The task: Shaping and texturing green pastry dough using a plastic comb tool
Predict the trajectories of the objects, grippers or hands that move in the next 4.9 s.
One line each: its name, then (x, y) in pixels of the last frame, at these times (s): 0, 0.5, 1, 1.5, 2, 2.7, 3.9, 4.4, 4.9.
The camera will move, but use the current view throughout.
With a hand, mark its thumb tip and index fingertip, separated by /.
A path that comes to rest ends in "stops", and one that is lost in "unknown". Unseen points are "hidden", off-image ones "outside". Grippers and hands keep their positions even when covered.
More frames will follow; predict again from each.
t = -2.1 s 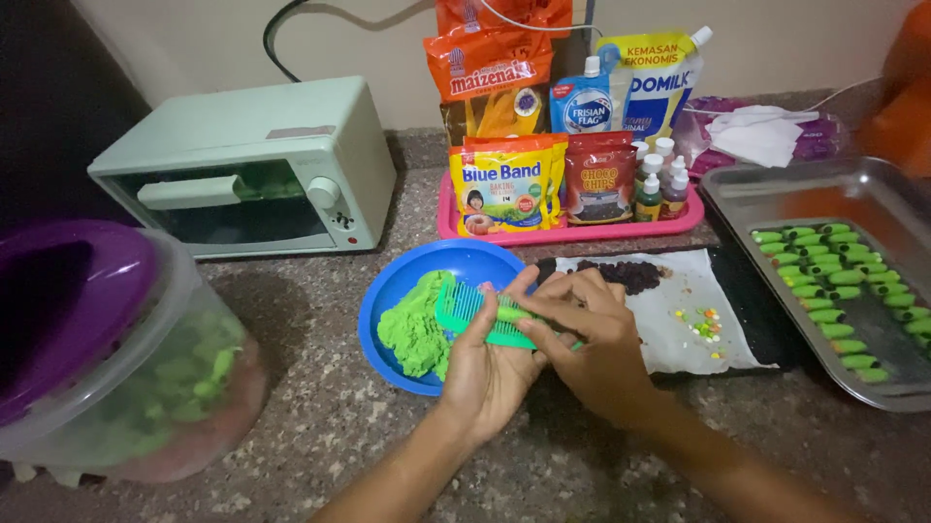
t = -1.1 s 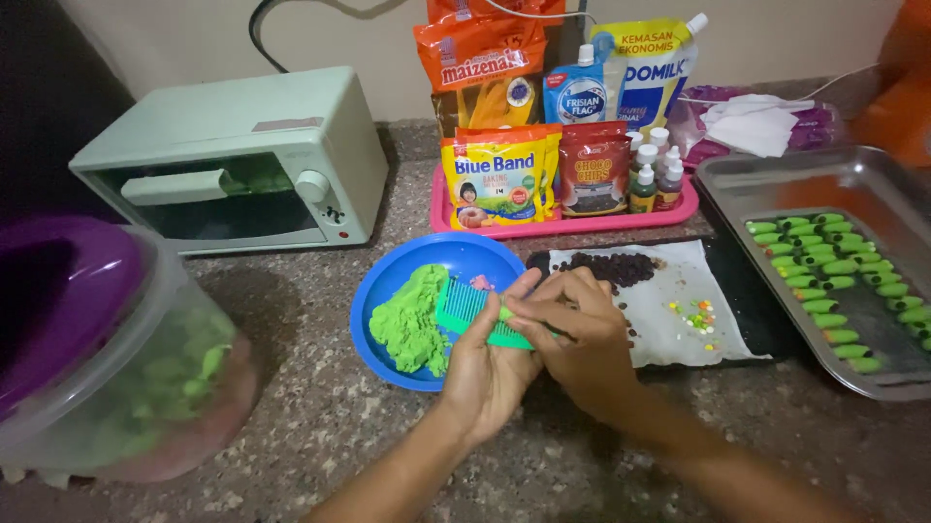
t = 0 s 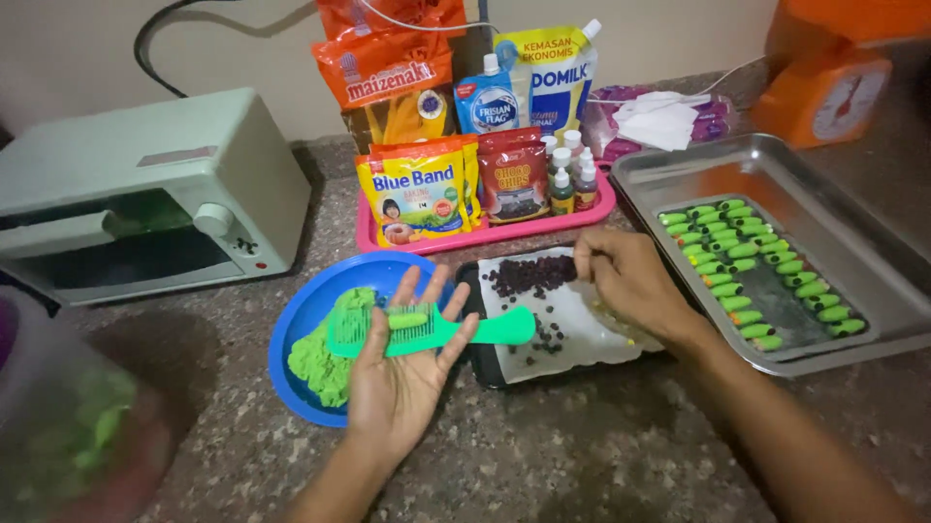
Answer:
green plastic comb: (431, 330) (417, 323) (414, 321) (415, 321) (505, 353) (507, 363) (427, 310) (428, 311) (420, 306)
ridged green dough roll: (407, 318) (393, 314) (389, 314) (390, 314) (493, 339) (506, 347) (405, 300) stops
left hand: (375, 304)/(417, 266) (362, 301)/(399, 267) (363, 301)/(396, 267) (363, 302)/(396, 267) (468, 319)/(500, 292) (480, 323)/(522, 303) (375, 288)/(406, 251) (374, 288)/(408, 251) (367, 286)/(400, 249)
right hand: (601, 268)/(583, 279) (572, 281)/(571, 293) (525, 334)/(521, 331) (528, 333)/(528, 334) (519, 316)/(510, 304) (503, 337)/(491, 331) (532, 345)/(526, 346) (527, 362)/(530, 358) (511, 321)/(513, 319)

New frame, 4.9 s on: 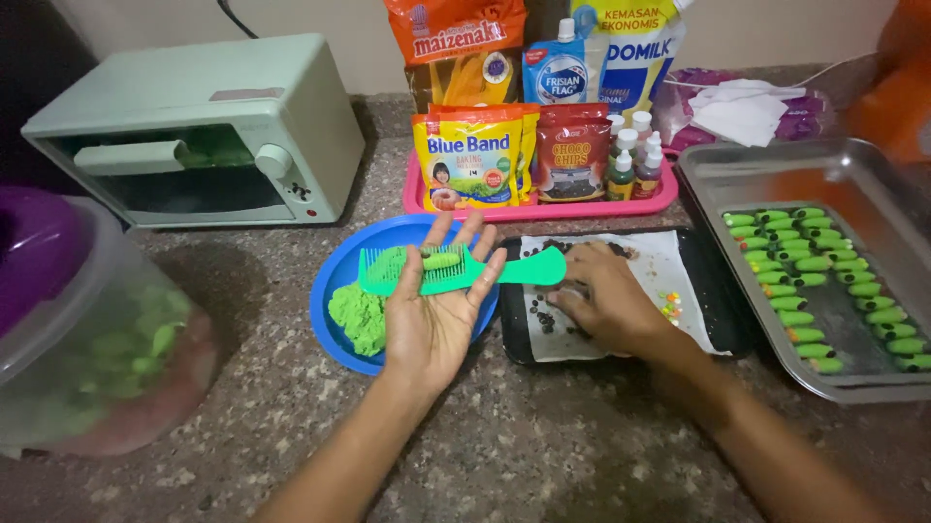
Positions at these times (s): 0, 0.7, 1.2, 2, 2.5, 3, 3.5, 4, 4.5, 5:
green plastic comb: (461, 270) (473, 276) (476, 301) (482, 306) (482, 308) (488, 312) (483, 306) (514, 316) (623, 339) (776, 387)
ridged green dough roll: (441, 260) (452, 263) (480, 289) (483, 296) (485, 295) (489, 293) (492, 291) (510, 299) (779, 250) (858, 269)
dark chocolate chip: hidden hidden (465, 289) hidden hidden hidden (476, 288) (496, 297) (760, 249) hidden
left hand: (412, 243)/(449, 211) (421, 248)/(459, 217) (456, 264)/(492, 235) (464, 271)/(505, 239) (464, 274)/(505, 243) (464, 276)/(509, 248) (463, 271)/(504, 237) (481, 275)/(524, 249) (590, 291)/(642, 285) (740, 321)/(805, 338)
right hand: (548, 299)/(551, 298) (588, 248)/(594, 235) (476, 295)/(474, 287) (478, 298)/(470, 278) (481, 298)/(473, 280) (484, 297)/(477, 282) (489, 303)/(487, 271) (516, 303)/(509, 285) (780, 259)/(774, 251) (864, 271)/(857, 265)

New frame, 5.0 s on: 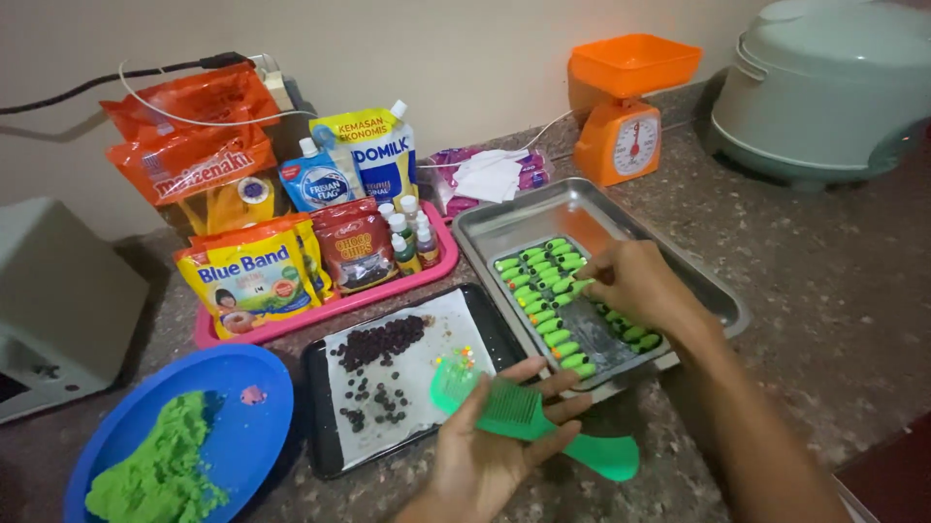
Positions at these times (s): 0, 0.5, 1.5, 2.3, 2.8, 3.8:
green plastic comb: (531, 418) (515, 402) (512, 403) (511, 404) (508, 402) (264, 392)
left hand: (484, 372)/(545, 363) (468, 358)/(524, 349) (466, 360)/(523, 353) (466, 364)/(522, 355) (463, 360)/(519, 352) (196, 377)/(249, 338)
right hand: (585, 286)/(581, 282) (578, 293)/(580, 291) (573, 303)/(569, 297) (583, 299)/(571, 297) (569, 295)/(571, 294) (419, 314)/(420, 285)

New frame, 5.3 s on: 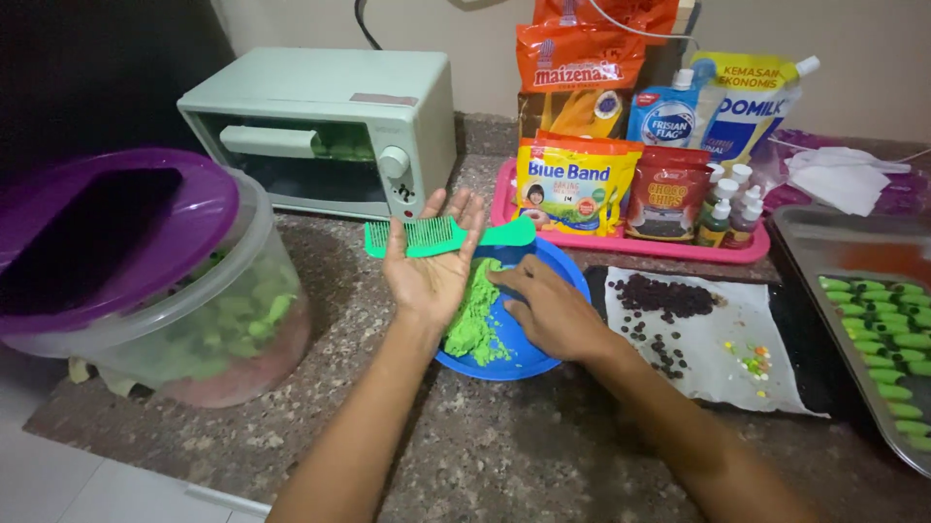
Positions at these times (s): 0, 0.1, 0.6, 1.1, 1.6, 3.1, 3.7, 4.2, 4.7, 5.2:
small green dough lump: hidden hidden hidden hidden hidden hidden (506, 354) (519, 320) (520, 325) (521, 329)
right hand: (507, 305)/(486, 281) (509, 307)/(487, 286) (514, 320)/(497, 312) (507, 320)/(508, 309) (502, 344)/(493, 317) (520, 316)/(511, 317) (512, 356)/(506, 351) (521, 332)/(515, 323) (510, 336)/(503, 338) (518, 328)/(508, 326)

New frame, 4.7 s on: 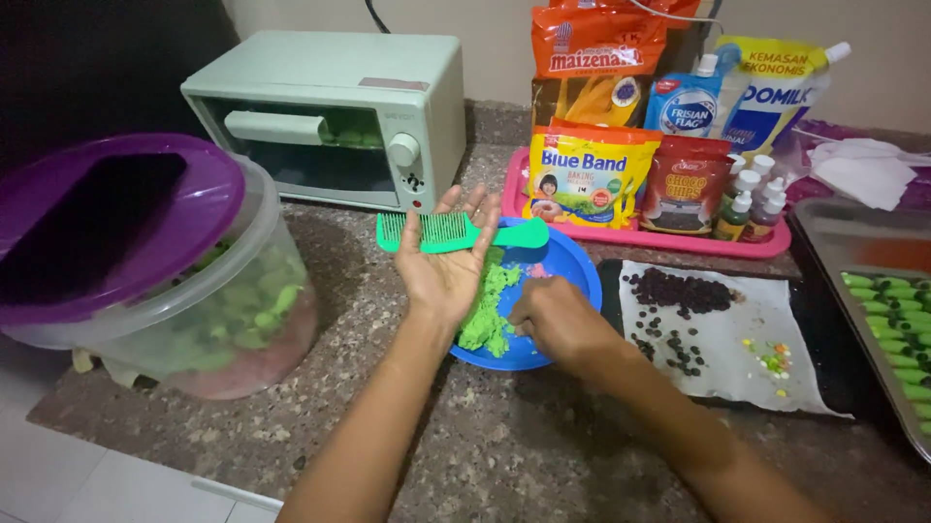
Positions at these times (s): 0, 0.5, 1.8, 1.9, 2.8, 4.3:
small green dough lump: (530, 318) (531, 322) hidden hidden (512, 310) (529, 314)
right hand: (519, 329)/(512, 331) (528, 321)/(518, 319) (518, 327)/(517, 329) (512, 326)/(513, 326) (515, 313)/(511, 309) (538, 315)/(532, 317)

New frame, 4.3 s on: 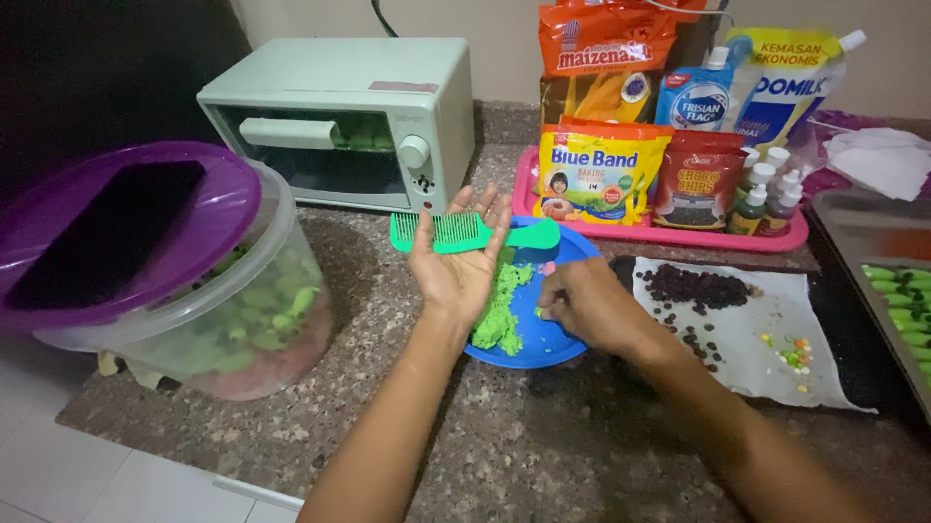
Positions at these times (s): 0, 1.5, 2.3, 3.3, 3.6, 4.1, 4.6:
small green dough lump: (541, 311) (526, 317) (559, 317) (545, 336) (540, 342) (539, 331) (536, 333)
right hand: (550, 312)/(544, 314) (527, 316)/(525, 318) (563, 307)/(562, 309) (549, 313)/(546, 314) (544, 333)/(539, 335) (544, 327)/(534, 327) (538, 331)/(533, 331)

